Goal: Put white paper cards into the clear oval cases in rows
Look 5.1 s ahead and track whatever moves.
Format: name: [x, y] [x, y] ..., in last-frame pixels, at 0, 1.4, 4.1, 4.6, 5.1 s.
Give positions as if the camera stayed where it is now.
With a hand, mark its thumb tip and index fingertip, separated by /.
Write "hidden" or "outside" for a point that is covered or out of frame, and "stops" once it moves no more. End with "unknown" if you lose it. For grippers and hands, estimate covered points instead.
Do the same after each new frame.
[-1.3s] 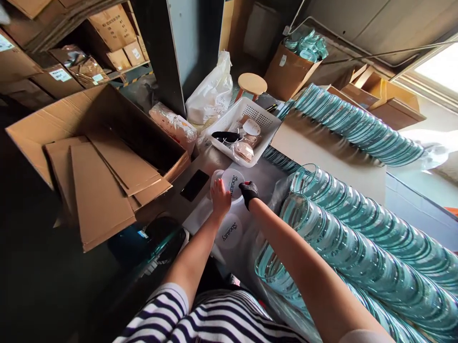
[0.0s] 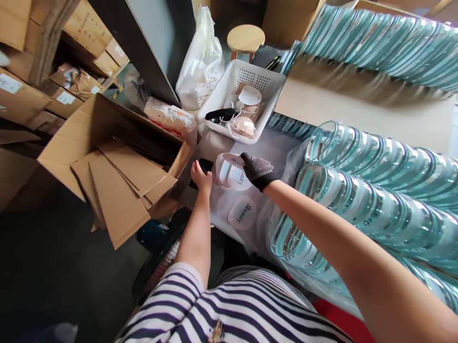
stack of white oval Sbeauty cards: [232, 171] [292, 213] [305, 215] [314, 208] outside
left hand: [207, 174]/[196, 162] [268, 203]/[269, 204] [281, 222]/[283, 215] [298, 223]/[298, 220] outside/[427, 285]
right hand: [244, 165]/[241, 157] [303, 221]/[299, 209] unknown

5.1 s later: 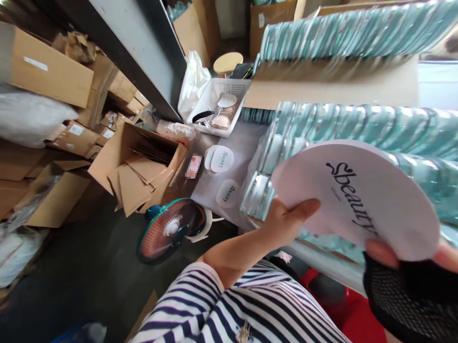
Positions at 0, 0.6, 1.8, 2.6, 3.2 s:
stack of white oval Sbeauty cards: [352, 198] outside outside outside outside
left hand: [321, 205]/[316, 188] outside outside outside outside

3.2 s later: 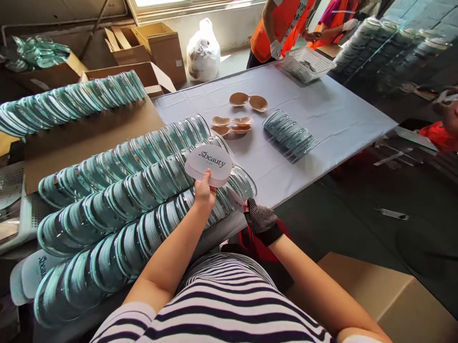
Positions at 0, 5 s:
stack of white oval Sbeauty cards: [209, 164] [176, 182]
left hand: [208, 169]/[202, 162] [175, 187]/[173, 179]
right hand: [243, 201]/[245, 201] [214, 229]/[215, 224]

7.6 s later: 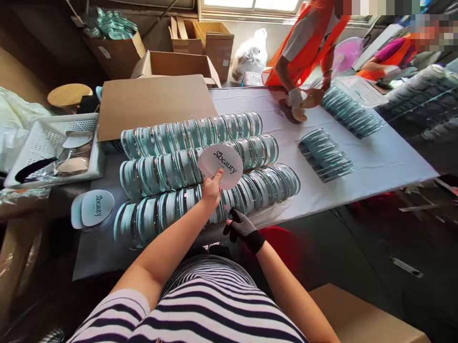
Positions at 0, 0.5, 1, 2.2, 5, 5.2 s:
stack of white oval Sbeauty cards: [220, 166] [218, 182] [194, 173] [197, 175] hidden [173, 187]
white oval Sbeauty card: hidden [226, 178] [229, 237] hidden hidden hidden
left hand: [223, 169]/[217, 162] [223, 184]/[220, 179] [193, 174]/[192, 170] [197, 180]/[195, 173] unknown
right hand: [229, 217]/[225, 213] [235, 194]/[246, 175] [237, 251]/[237, 245] [223, 189]/[229, 177] [208, 202]/[209, 200] [189, 197]/[197, 179]

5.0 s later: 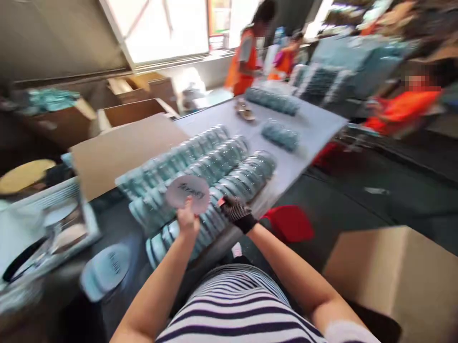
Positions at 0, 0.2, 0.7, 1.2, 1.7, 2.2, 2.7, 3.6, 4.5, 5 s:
stack of white oval Sbeauty cards: hidden [185, 201] [166, 204] [166, 205] [164, 204] [163, 206] [166, 206] [151, 219] [146, 221] [151, 222]
white oval Sbeauty card: hidden hidden [216, 244] [202, 231] hidden hidden hidden hidden hidden hidden
right hand: [218, 200]/[218, 199] [204, 201]/[202, 185] [229, 240]/[223, 233] [206, 240]/[211, 234] [205, 236]/[204, 237] [195, 245]/[189, 238] [199, 219]/[199, 217] [204, 268]/[200, 258] [194, 252]/[193, 256] [180, 223]/[181, 209]

